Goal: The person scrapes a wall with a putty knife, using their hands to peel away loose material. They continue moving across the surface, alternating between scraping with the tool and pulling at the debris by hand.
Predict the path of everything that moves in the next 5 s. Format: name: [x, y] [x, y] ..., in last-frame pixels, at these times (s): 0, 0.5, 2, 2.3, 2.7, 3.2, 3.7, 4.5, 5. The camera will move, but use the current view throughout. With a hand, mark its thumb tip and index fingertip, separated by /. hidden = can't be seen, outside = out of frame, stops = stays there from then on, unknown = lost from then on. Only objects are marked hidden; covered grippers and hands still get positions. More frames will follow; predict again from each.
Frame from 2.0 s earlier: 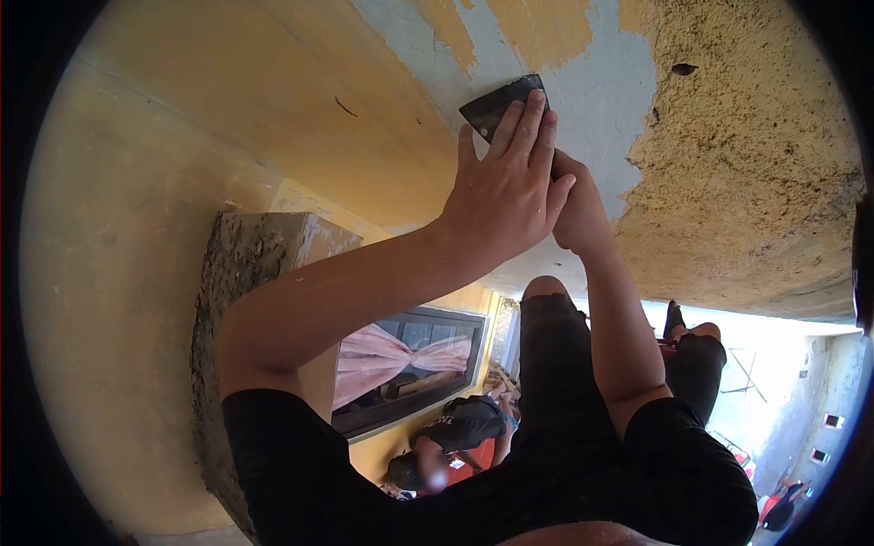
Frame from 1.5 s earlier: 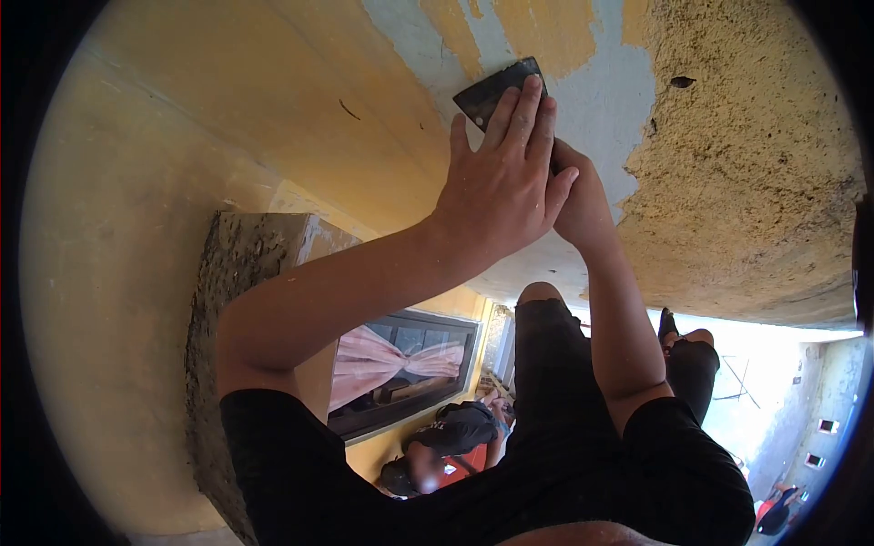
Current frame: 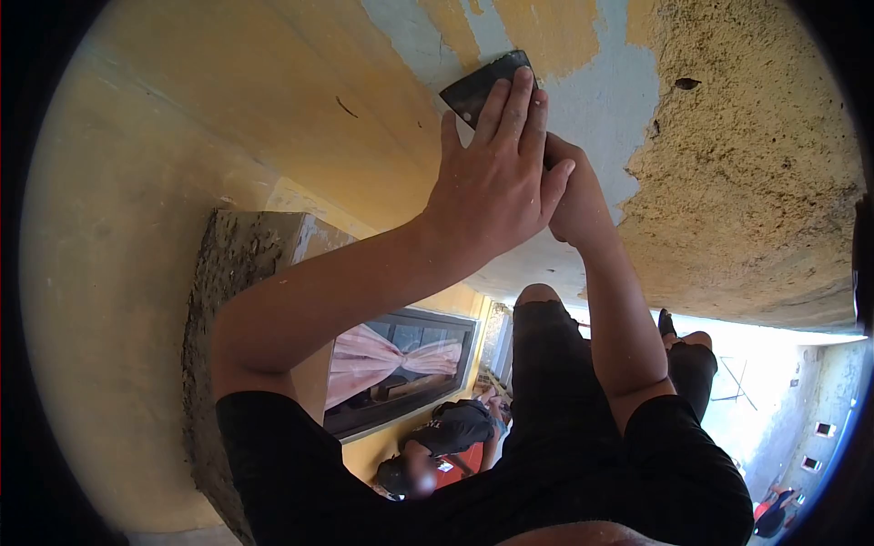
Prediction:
putty knife with dark blade and wooden handle: [504, 111] [492, 83] [506, 119] [500, 107] [493, 92] [513, 145] [511, 128] [510, 123] [507, 121]
left hand: [559, 165]/[536, 98] [556, 146]/[528, 73] [560, 171]/[535, 105] [559, 160]/[531, 92] [554, 149]/[526, 80] [566, 200]/[541, 132] [563, 184]/[538, 115] [563, 178]/[536, 111] [564, 174]/[535, 105]
right hand: [516, 163]/[513, 152] [511, 139]/[510, 129] [514, 168]/[515, 164] [511, 160]/[511, 154] [507, 147]/[505, 133] [523, 193]/[521, 185] [519, 174]/[518, 167] stops

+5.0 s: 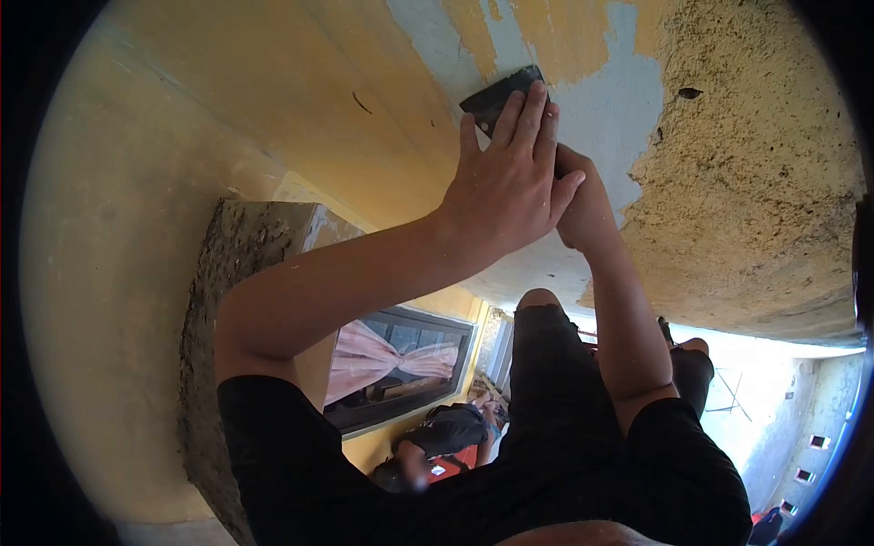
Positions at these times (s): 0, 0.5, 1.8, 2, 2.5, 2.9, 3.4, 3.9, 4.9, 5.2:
putty knife with dark blade and wooden handle: [519, 123] [517, 117] [517, 120] [517, 114] [512, 105] [508, 105] [512, 111] [512, 104] stops
right hand: [528, 172]/[527, 164] [524, 164]/[524, 157] [527, 170]/[528, 164] [528, 168]/[528, 162] [523, 160]/[524, 160] [520, 153]/[520, 152] stops

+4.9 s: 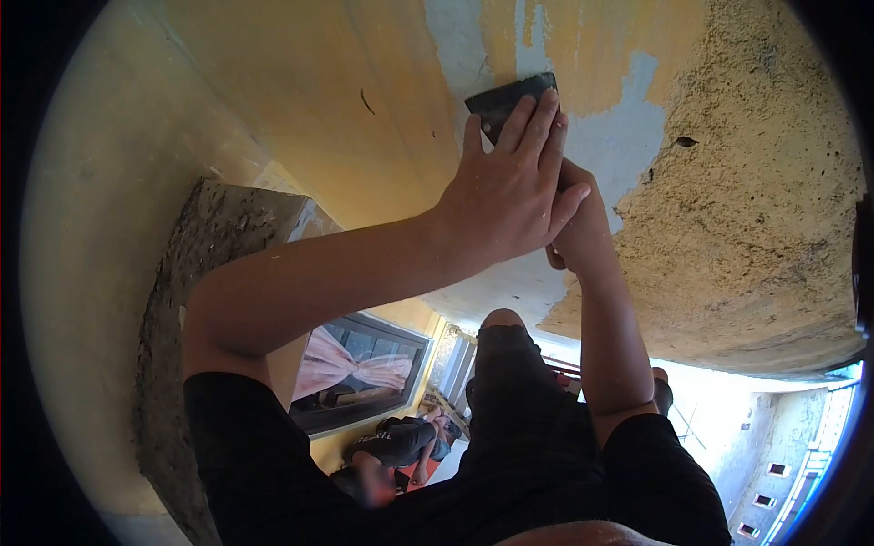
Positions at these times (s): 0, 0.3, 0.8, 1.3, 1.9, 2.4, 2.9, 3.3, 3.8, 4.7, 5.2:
putty knife with dark blade and wooden handle: [526, 131] [524, 128] [521, 130] [521, 112] [594, 264] [579, 309] [579, 315] [574, 321] [539, 304] [547, 175] [546, 168]
left hand: [575, 188]/[555, 118] [574, 185]/[556, 116] [571, 185]/[554, 115] [572, 173]/[553, 102] [516, 250]/[510, 216] [468, 243]/[454, 227] [488, 223]/[484, 185] [477, 221]/[463, 200] [524, 222]/[523, 203] [572, 224]/[582, 171] [569, 221]/[572, 156]
right hand: [527, 176]/[523, 175] [525, 174]/[521, 173] [523, 178]/[520, 170] [522, 163]/[518, 159] [598, 281]/[599, 284] [584, 327]/[587, 322] [591, 328]/[590, 322] [584, 332]/[584, 330] [552, 326]/[555, 301] [534, 217]/[571, 176] [541, 211]/[576, 169]

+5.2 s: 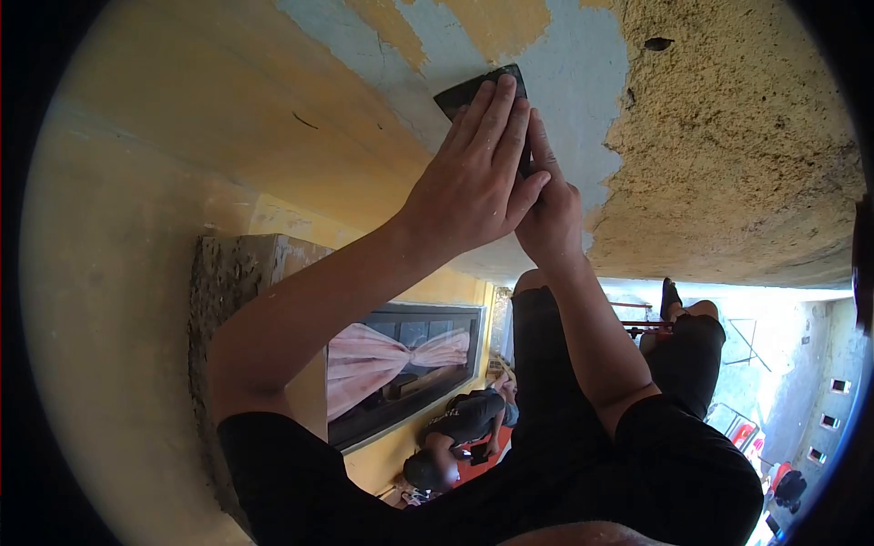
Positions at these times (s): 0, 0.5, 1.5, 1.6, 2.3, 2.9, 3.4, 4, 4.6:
putty knife with dark blade and wooden handle: [498, 126] [501, 137] [494, 125] [487, 117] [488, 137] [486, 131] [487, 125] [605, 166] [636, 161]
left hand: [542, 179]/[520, 103] [549, 191]/[520, 115] [547, 180]/[509, 99] [546, 175]/[506, 92] [551, 185]/[511, 107] [548, 180]/[508, 101] [546, 179]/[511, 97] [460, 203]/[449, 180] [464, 190]/[456, 162]
right hand: [512, 173]/[536, 115] [510, 176]/[533, 118] [506, 170]/[525, 107] [505, 164]/[524, 100] [498, 183]/[524, 118] [495, 181]/[525, 102] [505, 173]/[527, 108] [619, 206]/[626, 144] [643, 205]/[652, 158]

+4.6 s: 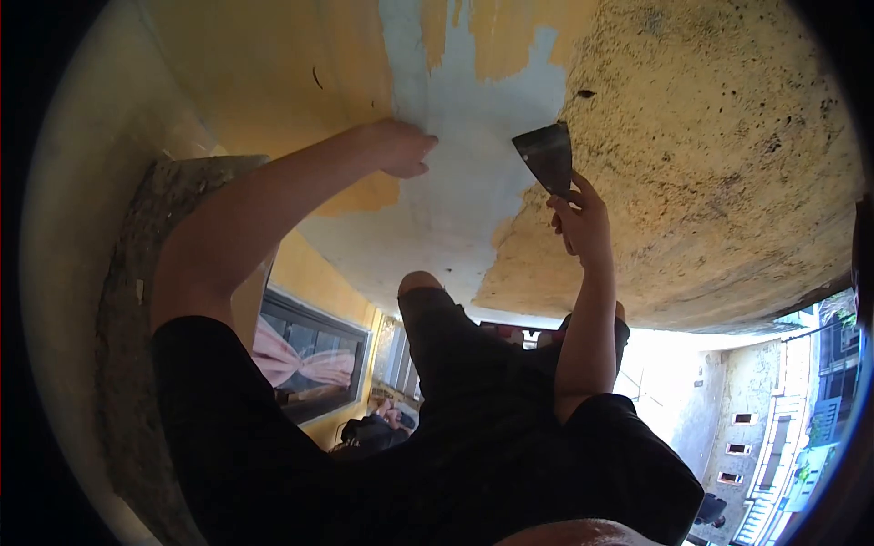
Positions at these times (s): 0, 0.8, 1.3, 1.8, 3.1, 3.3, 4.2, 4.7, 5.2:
putty knife with dark blade and wooden handle: [553, 171] [537, 177] [520, 182] [490, 150] [484, 130] [485, 129] [485, 127] [469, 128] [459, 127]
left hand: [421, 169]/[418, 150] [415, 177]/[405, 164] [412, 182]/[402, 169] [409, 168]/[395, 160] [474, 158]/[494, 114] [482, 166]/[488, 116] [479, 160]/[482, 110] [488, 164]/[474, 118] [483, 160]/[467, 112]
right hand: [554, 200]/[564, 172] [535, 202]/[548, 176] [522, 207]/[541, 179] [498, 167]/[492, 167] [489, 141]/[489, 136] [489, 137]/[485, 137] [487, 128]/[481, 137] [476, 131]/[465, 130] [464, 127]/[456, 114]

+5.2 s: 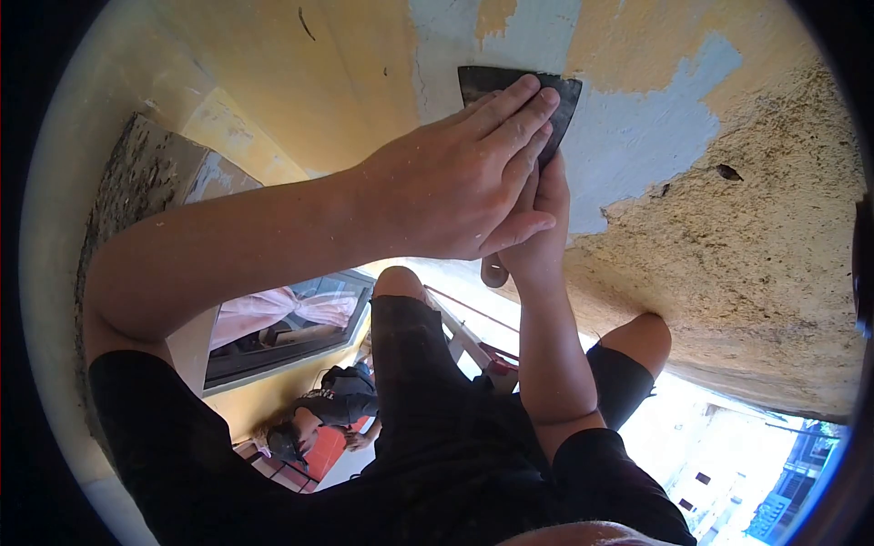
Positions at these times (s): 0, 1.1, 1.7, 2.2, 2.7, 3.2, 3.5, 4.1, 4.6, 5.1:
putty knife with dark blade and wooden handle: [513, 147] [525, 138] [522, 159] [522, 151] [527, 143] [537, 117] [542, 166] [551, 147] [525, 155] [529, 148]
left hand: [535, 222]/[533, 128] [546, 216]/[555, 112] [545, 234]/[550, 133] [545, 219]/[555, 122] [549, 213]/[562, 111] [559, 196]/[576, 80] [548, 240]/[572, 136] [551, 210]/[581, 118] [544, 217]/[558, 135] unknown
right hand: [521, 150]/[515, 119] [541, 132]/[526, 108] [531, 159]/[519, 135] [542, 145]/[519, 123] [544, 138]/[518, 116] [555, 112]/[528, 95] [556, 167]/[535, 151] [567, 149]/[540, 131] [517, 161]/[527, 129] [498, 162]/[503, 139]

